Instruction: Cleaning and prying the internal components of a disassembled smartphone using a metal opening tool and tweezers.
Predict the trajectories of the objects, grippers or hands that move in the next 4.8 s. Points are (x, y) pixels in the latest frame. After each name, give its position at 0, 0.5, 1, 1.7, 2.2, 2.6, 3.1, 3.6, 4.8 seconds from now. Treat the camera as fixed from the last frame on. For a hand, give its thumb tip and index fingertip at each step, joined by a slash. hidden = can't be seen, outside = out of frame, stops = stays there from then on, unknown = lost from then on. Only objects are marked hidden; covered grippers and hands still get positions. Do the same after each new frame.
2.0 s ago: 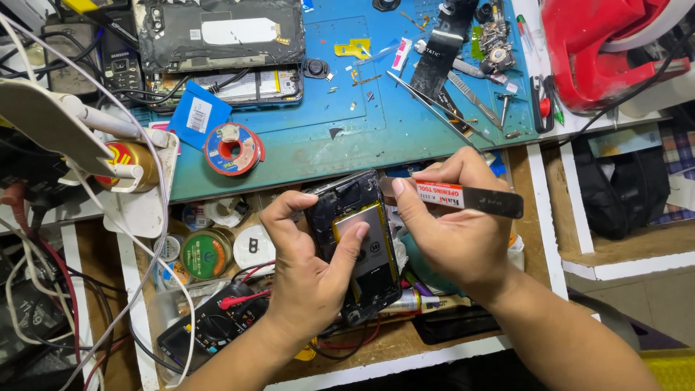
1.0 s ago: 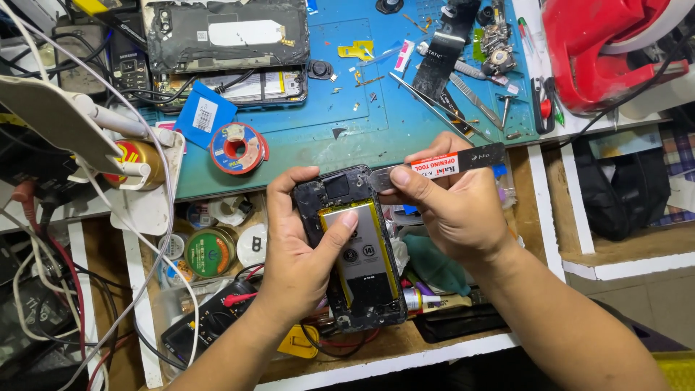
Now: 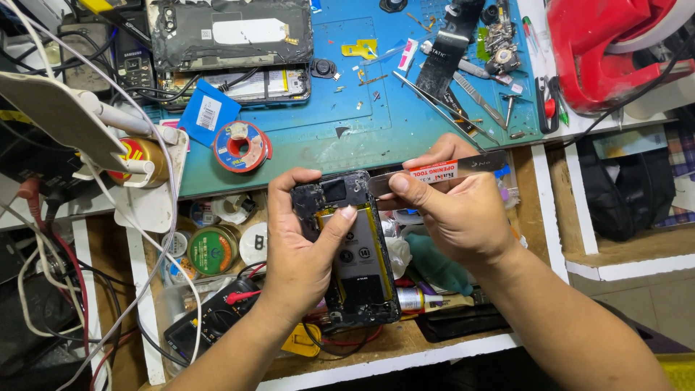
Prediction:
opened smartphone with exposed battery: (349, 250) (348, 250) (350, 250) (349, 250) (346, 247) (343, 246) (339, 245) (337, 243) (334, 238)
flat metal opening tool with red label: (438, 173) (439, 172) (440, 175) (437, 172) (433, 180) (431, 182) (427, 183) (423, 185) (421, 184)
black plastic inner phone frame: (333, 194) (333, 196) (336, 198) (332, 193) (326, 189) (322, 187) (317, 186) (313, 185) (309, 182)
left hand: (349, 212)/(318, 179) (351, 212)/(319, 181) (352, 216)/(320, 182) (349, 211)/(318, 178) (344, 207)/(310, 175) (340, 205)/(305, 175) (337, 204)/(302, 174) (334, 202)/(297, 173) (344, 212)/(293, 171)
right hand: (396, 179)/(414, 171) (396, 174)/(421, 169) (397, 180)/(415, 175) (393, 180)/(415, 175) (385, 189)/(408, 185) (384, 193)/(408, 182) (382, 196)/(401, 188) (379, 198)/(401, 190) (378, 197)/(395, 193)

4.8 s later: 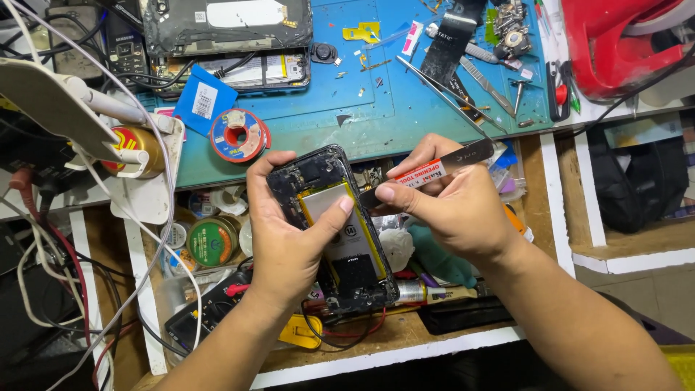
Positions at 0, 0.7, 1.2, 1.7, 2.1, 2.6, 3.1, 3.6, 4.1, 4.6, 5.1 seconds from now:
opened smartphone with exposed battery: (336, 230) (335, 230) (331, 228) (330, 226) (329, 226) (326, 222) (322, 220) (320, 219) (313, 214) (309, 213) (305, 212)
flat metal opening tool with red label: (426, 174) (428, 176) (428, 184) (429, 194) (423, 181) (426, 185) (424, 186) (422, 189) (423, 191) (422, 194) (420, 196)
black plastic inner phone frame: (309, 173) (308, 171) (304, 170) (304, 170) (301, 170) (294, 167) (289, 165) (285, 163) (275, 161) (269, 160) (265, 159)
left hand: (345, 203)/(292, 161) (347, 200)/(289, 159) (346, 200)/(285, 160) (345, 199)/(283, 161) (341, 201)/(282, 160) (337, 196)/(273, 159) (332, 194)/(267, 160) (330, 191)/(263, 159) (321, 186)/(253, 150) (314, 183)/(245, 153) (310, 184)/(241, 153)
right hand: (381, 188)/(398, 183) (381, 192)/(398, 185) (377, 197)/(399, 193) (376, 198)/(395, 200) (376, 200)/(391, 191) (374, 202)/(394, 195) (374, 205)/(392, 195) (373, 211)/(400, 199) (373, 213)/(402, 206) (371, 220)/(385, 209) (371, 221)/(391, 214)

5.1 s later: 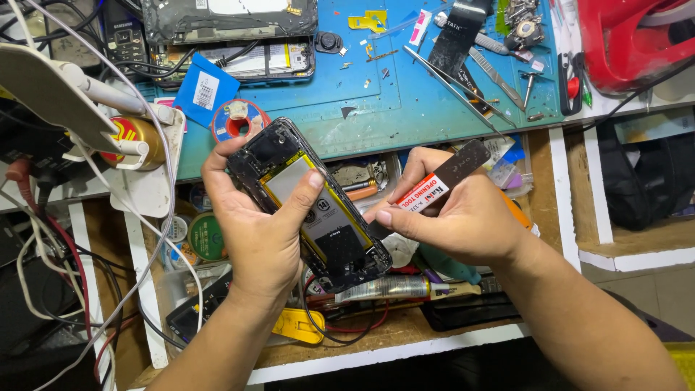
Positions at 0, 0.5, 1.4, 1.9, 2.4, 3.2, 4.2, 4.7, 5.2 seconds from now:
opened smartphone with exposed battery: (309, 205) (308, 205) (340, 234) (342, 230) (346, 236) (350, 235) (369, 236) (368, 233) (367, 229)
flat metal opening tool with red label: (428, 190) (425, 190) (483, 154) (450, 181) (437, 181) (460, 157) (446, 158) (470, 153) (498, 148)
black plastic inner phone frame: (268, 151) (265, 150) (318, 161) (319, 163) (328, 170) (332, 171) (360, 179) (366, 189) (400, 194)
left hand: (315, 177)/(244, 145) (312, 174)/(240, 144) (348, 201)/(305, 149) (354, 201)/(306, 150) (361, 207)/(313, 153) (367, 205)/(316, 156) (314, 174)/(344, 154) (307, 171)/(341, 150) (304, 168)/(338, 147)
right hand: (377, 215)/(398, 208) (376, 223)/(392, 209) (463, 151)/(419, 175) (398, 186)/(404, 188) (386, 192)/(397, 199) (422, 144)/(415, 180) (386, 192)/(388, 164) (406, 189)/(400, 162) (432, 190)/(427, 158)

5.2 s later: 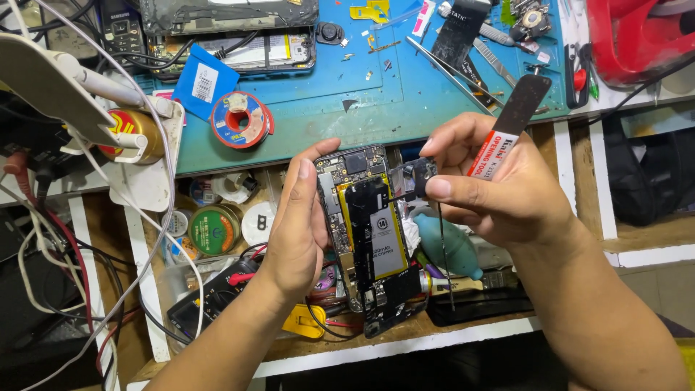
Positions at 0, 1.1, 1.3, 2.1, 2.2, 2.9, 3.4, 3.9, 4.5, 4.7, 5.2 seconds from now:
opened smartphone with exposed battery: (367, 226) (377, 244) (375, 243) (325, 161) (327, 157) (324, 161) (322, 162) (328, 165) (320, 159) (332, 166) (324, 163)
flat metal opening tool with red label: (501, 143) outside outside (444, 139) (447, 141) (443, 157) (442, 158) stops
black plastic inner phone frame: (400, 190) (252, 35) (246, 32) (249, 20) stops
left hand: (303, 163)/(338, 143) (329, 168)/(357, 157) (329, 169)/(352, 157) (243, 178)/(211, 107) (248, 184)/(219, 102) (315, 174)/(265, 105) (313, 174)/(269, 106) (327, 174)/(278, 109) (322, 174)/(262, 111) (342, 179)/(282, 118) (329, 176)/(264, 110)
right hand: (433, 186)/(428, 154) (335, 5)/outside (339, 6)/outside (410, 132)/(382, 155) (401, 145)/(379, 154) (388, 176)/(369, 175) (388, 178)/(368, 169) (378, 168)/(376, 179) (379, 169)/(370, 168) (377, 156)/(381, 184) (379, 169)/(375, 178)

